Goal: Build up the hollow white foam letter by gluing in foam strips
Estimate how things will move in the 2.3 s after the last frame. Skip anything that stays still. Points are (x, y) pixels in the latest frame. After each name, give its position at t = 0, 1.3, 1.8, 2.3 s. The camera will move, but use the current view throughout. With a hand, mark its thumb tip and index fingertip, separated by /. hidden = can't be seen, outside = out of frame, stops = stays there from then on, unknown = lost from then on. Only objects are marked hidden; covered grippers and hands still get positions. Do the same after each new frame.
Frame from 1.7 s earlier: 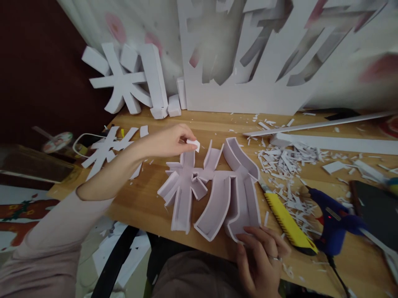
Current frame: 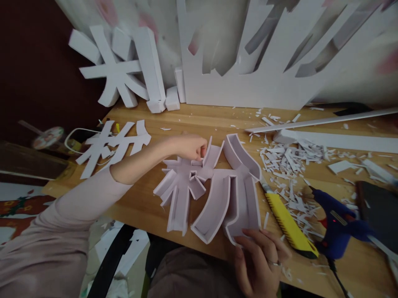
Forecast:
left hand: (197, 159)/(201, 158) (198, 162)/(198, 163) (198, 163)/(190, 166) (201, 168)/(193, 165)

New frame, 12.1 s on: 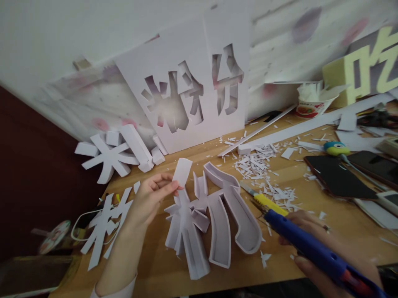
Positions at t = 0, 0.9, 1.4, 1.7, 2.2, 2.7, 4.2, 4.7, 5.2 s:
short white foam strip: (182, 175) (186, 201) (200, 207) (200, 219) (202, 223) (202, 223) (197, 226) (196, 212) (200, 212)
blue hot glue gun: (314, 251) (244, 213) (287, 244) (288, 247) (290, 254) (290, 255) (275, 255) (277, 249) (279, 241)
left hand: (180, 183)/(176, 181) (177, 206)/(178, 204) (181, 216)/(187, 213) (188, 227)/(189, 226) (192, 233)/(193, 233) (191, 234)/(193, 234) (183, 233)/(179, 233) (192, 219)/(193, 222) (196, 218)/(197, 224)
right hand: (289, 249)/(285, 239) (258, 241)/(240, 232) (294, 283)/(266, 254) unknown

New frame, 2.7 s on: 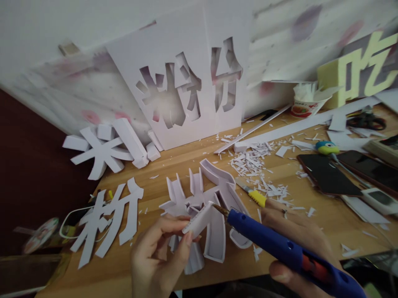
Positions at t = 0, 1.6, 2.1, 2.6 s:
short white foam strip: (198, 220) (193, 222) (192, 209) (196, 208)
blue hot glue gun: (287, 251) (270, 250) (274, 245) (278, 239)
left hand: (187, 231)/(189, 231) (179, 230)/(175, 230) (188, 216)/(188, 218) (192, 214)/(193, 220)
right hand: (269, 281)/(262, 248) (247, 264)/(260, 250) unknown

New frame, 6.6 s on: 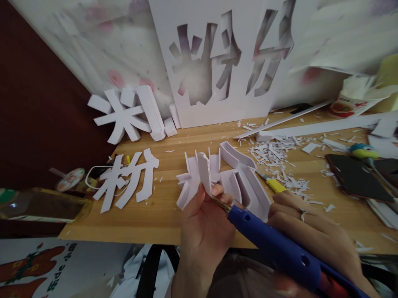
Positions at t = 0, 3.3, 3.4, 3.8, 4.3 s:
short white foam strip: (205, 173) (207, 157) (206, 159) (206, 165) (205, 167)
blue hot glue gun: (287, 252) (310, 175) stops
left hand: (204, 183)/(204, 188) (204, 153)/(205, 155) (204, 154)/(205, 156) (205, 160)/(204, 161) (203, 163)/(204, 164)

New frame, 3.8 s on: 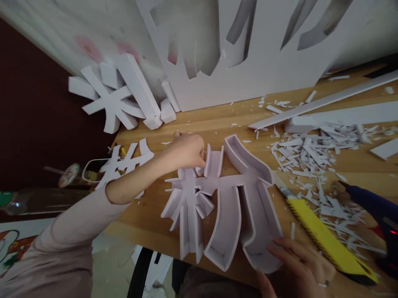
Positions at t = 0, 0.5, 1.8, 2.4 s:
right hand: (264, 260)/(266, 249) (261, 260)/(264, 248) (252, 256)/(261, 243) (252, 255)/(260, 242)

